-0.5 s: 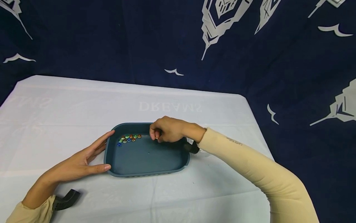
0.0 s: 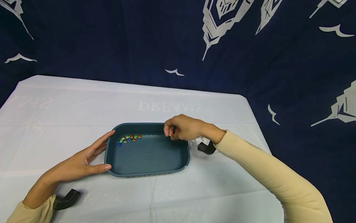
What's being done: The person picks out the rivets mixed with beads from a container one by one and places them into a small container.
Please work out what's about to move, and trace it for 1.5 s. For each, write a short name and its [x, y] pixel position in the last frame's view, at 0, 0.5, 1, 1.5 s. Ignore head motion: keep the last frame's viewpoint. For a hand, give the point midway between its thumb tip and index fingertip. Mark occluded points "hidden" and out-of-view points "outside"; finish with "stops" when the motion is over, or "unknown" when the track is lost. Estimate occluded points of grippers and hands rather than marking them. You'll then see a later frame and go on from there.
small metal rivet: [170, 136] [181, 133] [195, 136] [203, 139]
right hand: [174, 138] [185, 136] [199, 137] [208, 141]

